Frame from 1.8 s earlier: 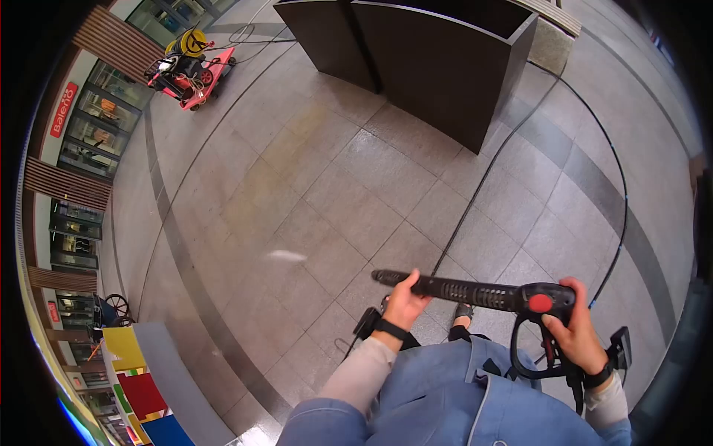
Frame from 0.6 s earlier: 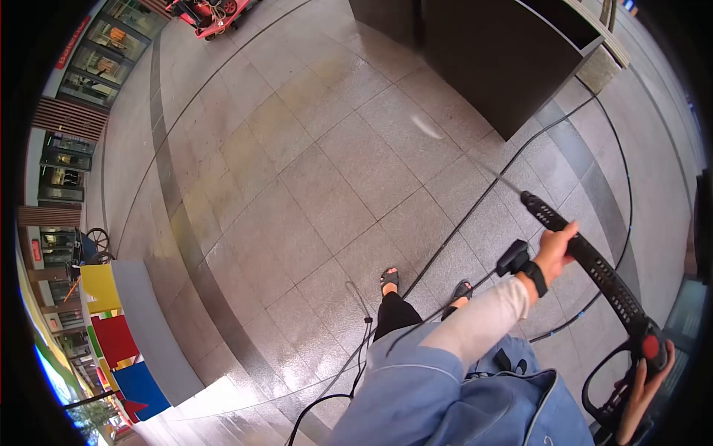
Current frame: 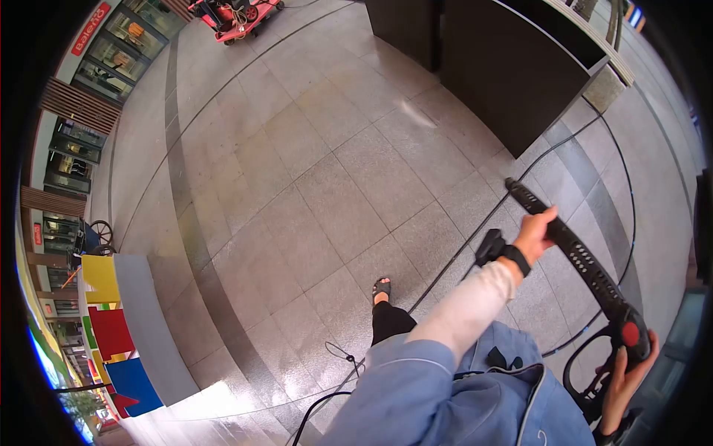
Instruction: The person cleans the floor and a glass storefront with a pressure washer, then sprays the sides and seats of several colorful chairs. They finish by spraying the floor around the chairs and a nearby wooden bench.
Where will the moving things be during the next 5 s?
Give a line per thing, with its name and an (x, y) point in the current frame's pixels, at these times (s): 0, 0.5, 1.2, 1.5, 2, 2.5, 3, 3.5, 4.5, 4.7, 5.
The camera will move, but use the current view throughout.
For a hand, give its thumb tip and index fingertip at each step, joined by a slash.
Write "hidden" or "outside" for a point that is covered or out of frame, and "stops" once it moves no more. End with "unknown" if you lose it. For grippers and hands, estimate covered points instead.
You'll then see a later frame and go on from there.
black pressure washer spray gun: (579, 256) (332, 251) (430, 239) (401, 295) (511, 319) (450, 325) (321, 297) (326, 247) (235, 253) (211, 290) (291, 372)
left hand: (554, 207)/(554, 212) (296, 236)/(302, 239) (406, 198)/(411, 201) (367, 249)/(371, 251) (487, 256)/(488, 259) (423, 266)/(427, 268) (306, 258)/(311, 261) (338, 191)/(345, 196) (244, 225)/(251, 226) (209, 275)/(215, 276) (301, 302)/(309, 304)
right hand: (629, 350)/(654, 330) (371, 273)/(385, 234) (496, 335)/(541, 299) (449, 357)/(483, 327) (541, 416)/(581, 397) (490, 408)/(519, 392) (354, 358)/(371, 333) (307, 354)/(331, 339) (219, 298)/(214, 270) (198, 306)/(194, 284) outside

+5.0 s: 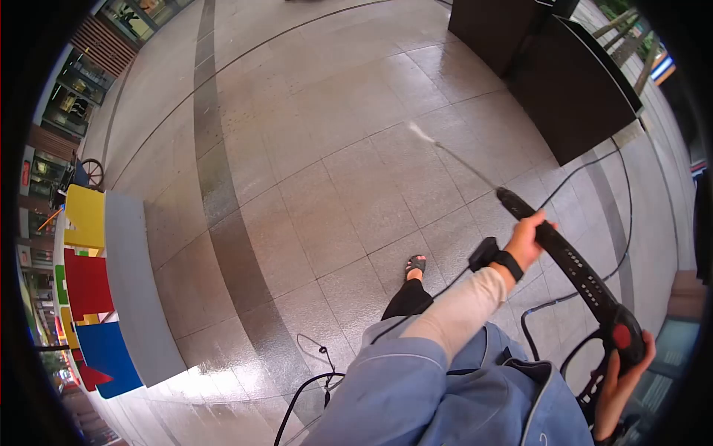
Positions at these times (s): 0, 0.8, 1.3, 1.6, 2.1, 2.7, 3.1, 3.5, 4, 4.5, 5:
black pressure washer spray gun: (575, 268) (477, 424) (190, 388) (153, 369) (183, 390) (143, 368) (145, 344) (149, 362) (121, 311) (157, 359) (155, 356)
left hand: (541, 212)/(542, 216) (490, 348)/(493, 351) (186, 358)/(191, 358) (148, 336)/(153, 334) (202, 395)/(206, 390) (153, 369)/(156, 365) (142, 331)/(147, 329) (161, 366)/(165, 365) (120, 292)/(125, 291) (170, 358)/(173, 359) (167, 351)/(173, 351)
right hand: (621, 356)/(644, 334) outside (206, 437)/(187, 419) outside/(141, 432) (154, 385)/(145, 367) (129, 369)/(117, 356) (145, 366)/(136, 347) (130, 361)/(123, 346) (126, 340)/(112, 329) (137, 358)/(131, 343) (134, 359)/(127, 343)

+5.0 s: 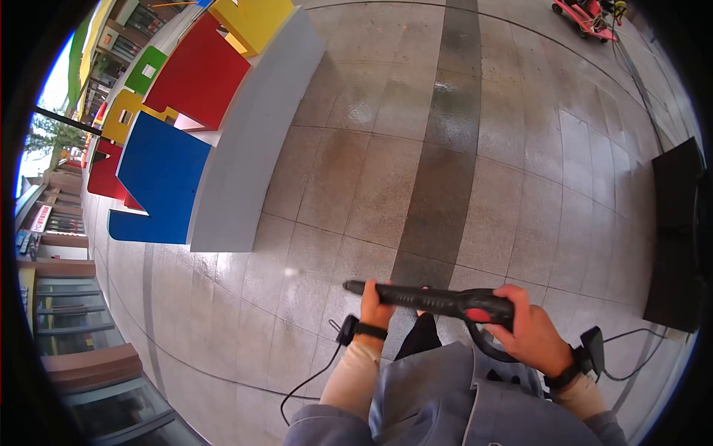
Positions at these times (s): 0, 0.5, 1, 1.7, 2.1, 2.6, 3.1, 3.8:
black pressure washer spray gun: (426, 300) (540, 247) (490, 333) (511, 386) (561, 356) (518, 381) (458, 422) (505, 433)
left hand: (376, 275)/(382, 279) (494, 193)/(494, 200) (446, 311)/(445, 310) (461, 362)/(464, 362) (527, 302)/(525, 302) (483, 336)/(485, 337) (412, 395)/(417, 395) (463, 412)/(466, 410)
right hand: (495, 328)/(509, 292) (586, 324)/(613, 304) (553, 360)/(569, 333) (568, 405)/(581, 383) (592, 412)/(615, 397) (561, 433)/(586, 421) (513, 444)/(525, 426) (559, 443)/(571, 426)

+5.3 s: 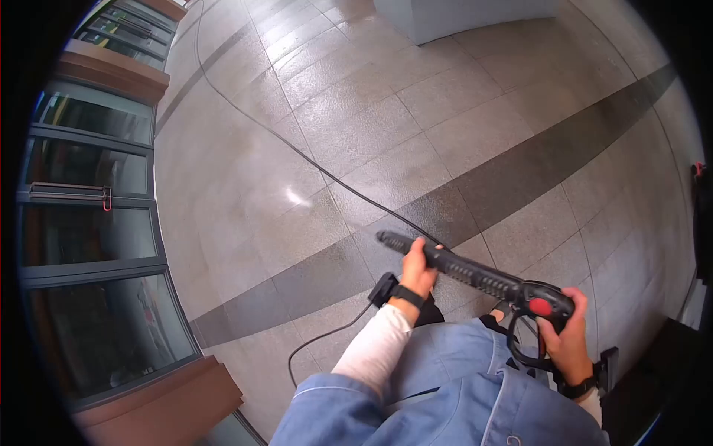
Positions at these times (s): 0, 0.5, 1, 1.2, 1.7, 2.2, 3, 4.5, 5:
black pressure washer spray gun: (477, 275) (530, 313) (566, 353) (575, 342) (443, 378) (361, 374) (367, 381) (315, 262) (369, 289)
left hand: (427, 238)/(433, 242) (486, 262)/(490, 268) (539, 310)/(539, 313) (547, 288)/(546, 292) (401, 345)/(405, 343) (330, 345)/(337, 342) (358, 372)/(365, 370) (299, 230)/(306, 233) (344, 247)/(354, 255)
right hand: (552, 323)/(575, 293) (580, 388)/(608, 368) (602, 404)/(623, 392) (603, 408)/(626, 397) (503, 414)/(518, 393) (405, 410)/(402, 393) (380, 386)/(371, 362) (360, 315)/(374, 295) (408, 354)/(441, 341)

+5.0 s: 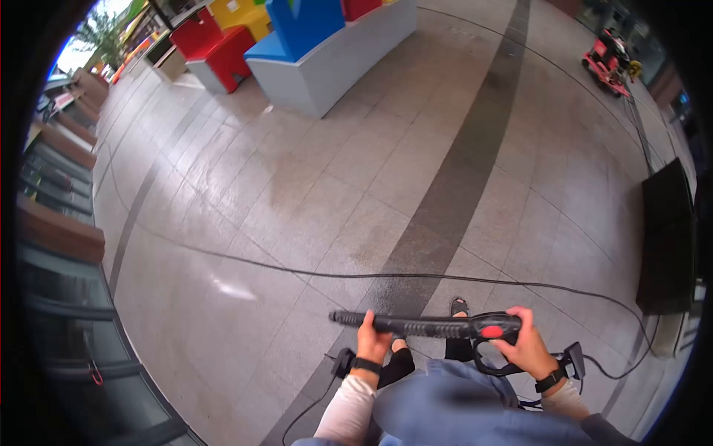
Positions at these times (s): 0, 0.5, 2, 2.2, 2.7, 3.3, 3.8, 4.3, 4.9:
black pressure washer spray gun: (423, 327) (542, 277) (390, 348) (421, 386) outside outside outside outside outside
left hand: (372, 311)/(383, 313) (513, 241)/(514, 247) (358, 313)/(368, 316) (392, 342)/(400, 346) outside outside outside outside outside
right hand: (497, 344)/(514, 314) (578, 334)/(601, 320) (495, 410)/(530, 382) outside outside unknown

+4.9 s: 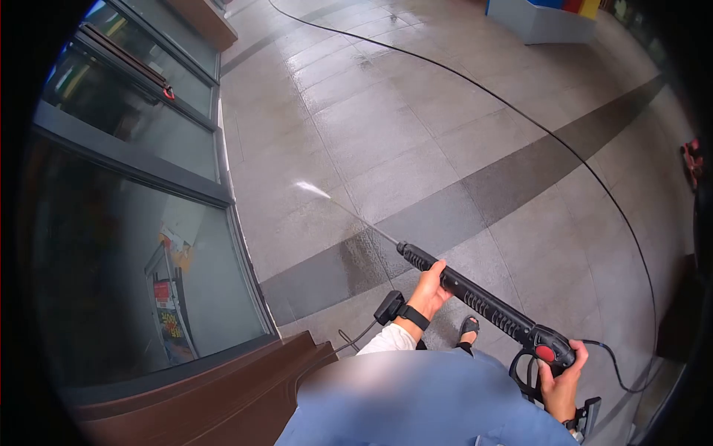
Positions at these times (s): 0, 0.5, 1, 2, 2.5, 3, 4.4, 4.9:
black pressure washer spray gun: (479, 301) (509, 265) (498, 267) (556, 191) (515, 105) (507, 78) (475, 81) (428, 67)
left hand: (446, 260)/(452, 266) (488, 217)/(491, 227) (473, 225)/(478, 232) (547, 176)/(545, 182) (496, 101)/(498, 107) (493, 78)/(493, 84) (460, 80)/(462, 85) (412, 72)/(415, 77)
right hand: (545, 366)/(575, 343) (552, 358)/(588, 344) (533, 345)/(564, 333) (585, 239)/(607, 246) (556, 120)/(577, 118) (534, 85)/(555, 79) (505, 89)/(527, 84) (463, 63)/(478, 53)

